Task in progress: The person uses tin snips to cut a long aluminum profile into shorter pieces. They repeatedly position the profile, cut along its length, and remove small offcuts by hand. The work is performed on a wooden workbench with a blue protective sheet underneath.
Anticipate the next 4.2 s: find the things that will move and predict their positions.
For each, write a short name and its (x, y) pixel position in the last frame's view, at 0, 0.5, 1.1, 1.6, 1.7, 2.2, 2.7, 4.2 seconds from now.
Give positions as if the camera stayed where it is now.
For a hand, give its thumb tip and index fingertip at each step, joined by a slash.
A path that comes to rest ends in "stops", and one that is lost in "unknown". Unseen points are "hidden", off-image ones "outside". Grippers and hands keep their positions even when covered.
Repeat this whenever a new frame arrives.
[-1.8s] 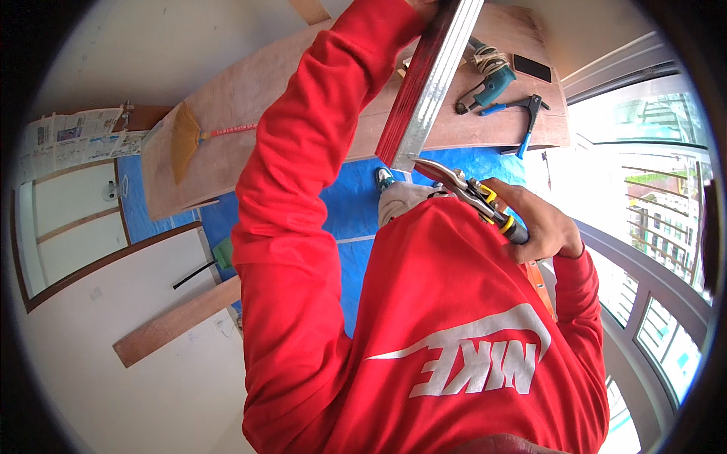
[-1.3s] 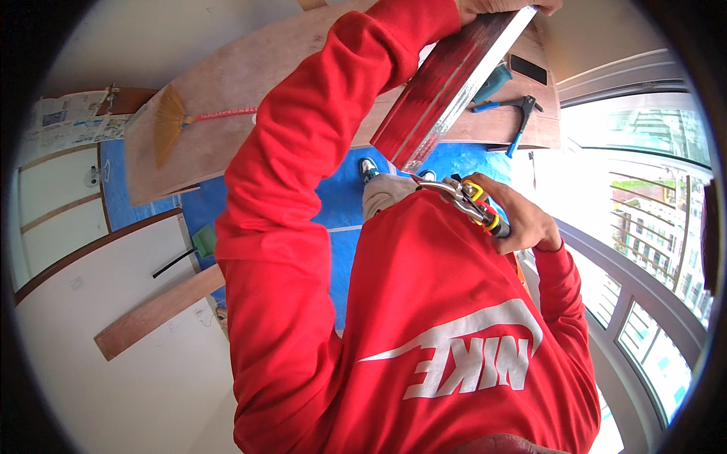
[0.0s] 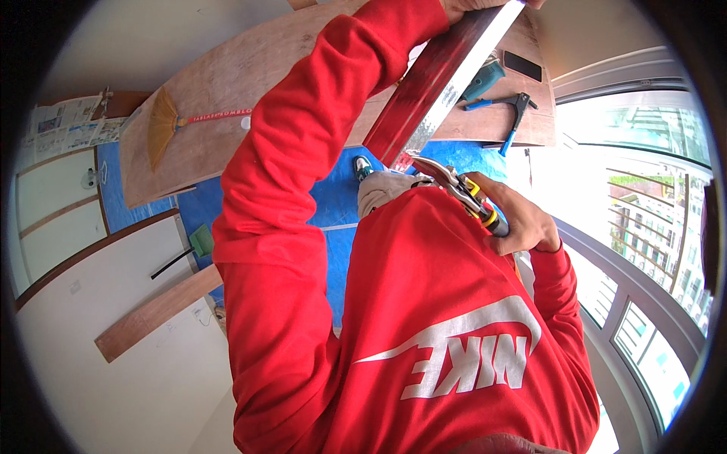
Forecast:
long silver aluminum profile: (463, 48) (468, 50) (459, 55) (455, 57) (453, 55) (443, 58) (416, 59) (315, 52)
yellow and black tin snips: (466, 195) (466, 191) (459, 191) (446, 191) (446, 191) (441, 194) (444, 187) (363, 202)
left hand: outside/(528, 7) (546, 6)/(529, 9) (523, 14)/(518, 22) (514, 24)/(510, 23) (510, 21)/(503, 16) (497, 23)/outside (474, 22)/outside (349, 17)/(345, 7)
right hand: (492, 239)/(456, 183) (495, 237)/(466, 196) (481, 236)/(465, 210) (469, 236)/(451, 211) (472, 236)/(451, 209) (467, 240)/(451, 212) (477, 232)/(459, 194) (377, 249)/(375, 200)

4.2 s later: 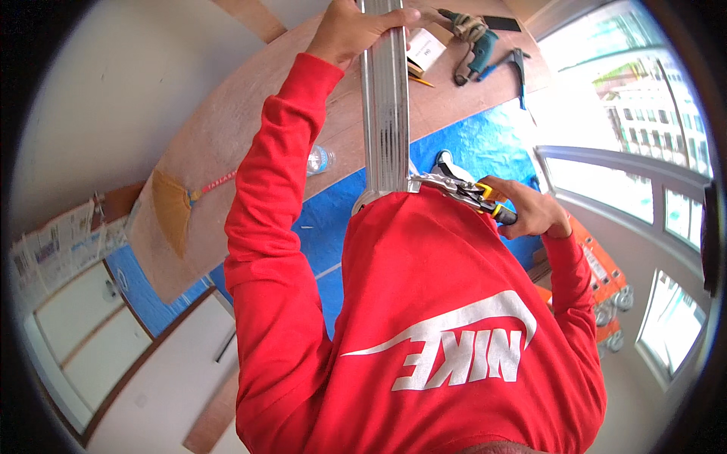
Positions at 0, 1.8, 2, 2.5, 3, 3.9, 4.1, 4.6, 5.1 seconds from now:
long silver aluminum profile: (384, 57) (276, 19) (272, 18) (255, 38) (258, 16) (258, 24) (258, 25) (267, 24) (269, 18)
yellow and black tin snips: (468, 194) (455, 179) (456, 170) (448, 173) (449, 172) (441, 167) (439, 166) (433, 165) (427, 161)
left hand: (417, 15)/(398, 7) outside outside outside outside outside outside outside outside
right hand: (500, 230)/(477, 188) (454, 237)/(455, 189) (456, 229)/(465, 177) (450, 226)/(461, 171) (452, 229)/(448, 180) (440, 226)/(437, 183) (440, 226)/(437, 185) (433, 218)/(434, 197) (425, 217)/(420, 197)

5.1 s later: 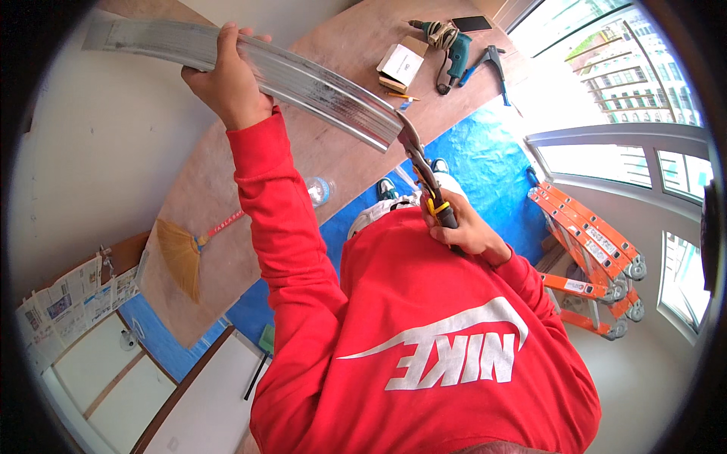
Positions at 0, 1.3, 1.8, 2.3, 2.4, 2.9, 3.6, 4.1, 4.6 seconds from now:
long silver aluminum profile: (252, 61) (307, 104) (331, 103) (351, 92) (355, 86) (324, 53) (258, 20) (229, 81) (229, 97)
yellow and black tin snips: (427, 178) (442, 215) (440, 210) (443, 205) (442, 202) (430, 159) (441, 147) (418, 146) (414, 138)
left hand: (232, 27)/(205, 42) outside outside outside (395, 2)/outside outside outside (197, 75)/(178, 80) (191, 104)/(180, 101)
right hand: (434, 233)/(426, 214) (487, 251)/(447, 209) (482, 244)/(451, 204) (481, 237)/(466, 208) (478, 232)/(468, 205) (462, 191)/(455, 173) (445, 197)/(436, 163) (419, 200)/(417, 145) (407, 196)/(408, 147)

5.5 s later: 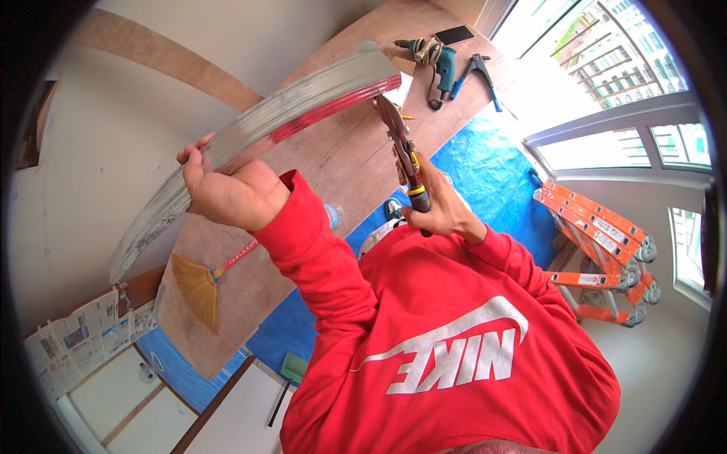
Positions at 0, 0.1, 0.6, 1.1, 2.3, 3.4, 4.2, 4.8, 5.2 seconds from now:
long silver aluminum profile: (239, 136) (239, 137) (245, 139) (250, 138) (239, 152) (218, 167) (221, 179) (218, 178) (175, 120)
yellow and black tin snips: (407, 159) (407, 159) (411, 155) (414, 157) (398, 158) (386, 163) (386, 162) (382, 156) (403, 196)
left hand: (194, 152)/(187, 152) (194, 152)/(188, 151) (199, 153)/(190, 154) (204, 152)/(196, 154) (219, 146)/(199, 159) (187, 173)/(177, 186) (190, 190)/(180, 198) (186, 186)/(178, 194) (129, 132)/(128, 120)
right hand: (407, 213)/(400, 167) (407, 211)/(401, 166) (408, 207)/(402, 157) (411, 211)/(402, 160) (394, 206)/(395, 191) (396, 223)/(388, 191) (384, 213)/(381, 195) (383, 214)/(376, 189) (435, 245)/(399, 201)

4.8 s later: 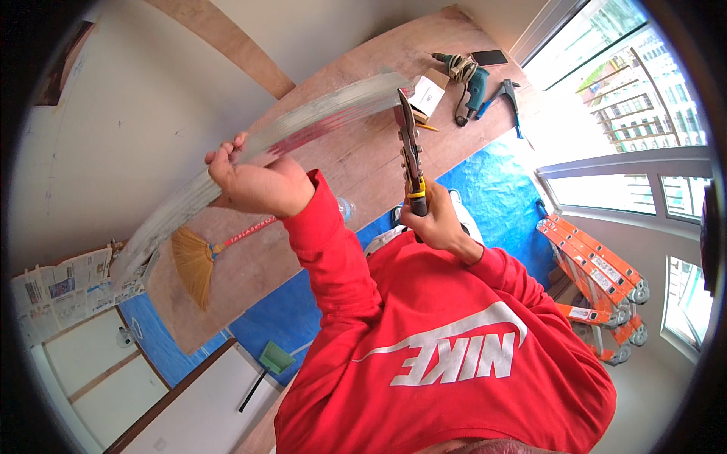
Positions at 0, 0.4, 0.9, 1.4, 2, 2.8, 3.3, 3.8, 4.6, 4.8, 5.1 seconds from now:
long silver aluminum profile: (250, 148) (217, 81) (322, 99) (323, 114) (329, 119) (329, 125) (328, 121) (320, 115) (346, 74) (341, 36) (266, 18)
yellow and black tin snips: (411, 159) (425, 200) (444, 208) (441, 219) (447, 217) (440, 221) (435, 214) (424, 209) (438, 185) (429, 159) (439, 130)
left hand: (217, 148)/(205, 156) (167, 83)/(169, 70) (189, 4)/(194, 2) (213, 17)/(216, 17) (224, 23)/(224, 26) (230, 24)/(226, 33) (253, 24)/(247, 13) (270, 35)/(260, 9) outside outside (259, 2)/outside
right hand: (403, 215)/(399, 189) (447, 252)/(420, 205) (472, 263)/(434, 219) (467, 276)/(434, 240) (471, 272)/(435, 231) (467, 272)/(442, 240) (458, 256)/(446, 234) (457, 249)/(442, 230) (486, 218)/(469, 210) (477, 181)/(459, 164) (474, 152)/(444, 135)

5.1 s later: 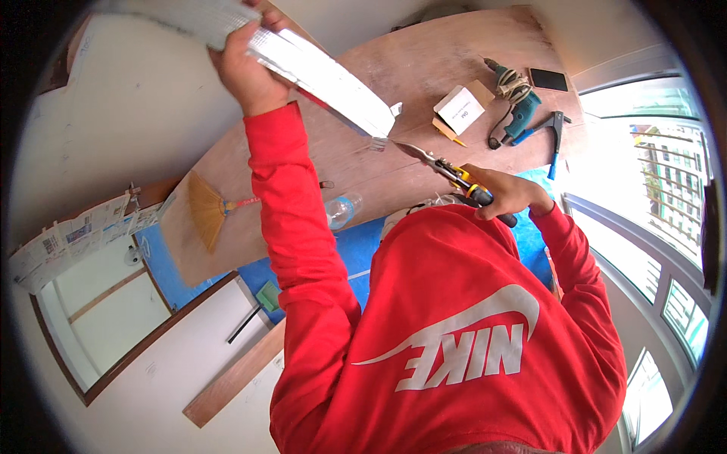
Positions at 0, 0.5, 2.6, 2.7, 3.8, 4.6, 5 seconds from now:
long silver aluminum profile: (261, 43) (266, 112) (254, 164) (254, 169) (279, 199) (243, 169) (229, 137)
yellow and black tin snips: (454, 175) (439, 165) (477, 161) (477, 161) (477, 161) (477, 161) hidden
left hand: (248, 26)/(247, 4) (232, 92)/(228, 73) (233, 147)/(221, 136) (235, 149)/(223, 139) (192, 248)/(174, 220) (193, 169)/(175, 174) (236, 115)/(228, 119)
right hand: (479, 217)/(458, 183) (455, 180)/(456, 150) (414, 152)/(413, 152) (415, 151)/(415, 150) (424, 138)/(428, 133) (407, 108)/(402, 103) (422, 158)/(412, 144)

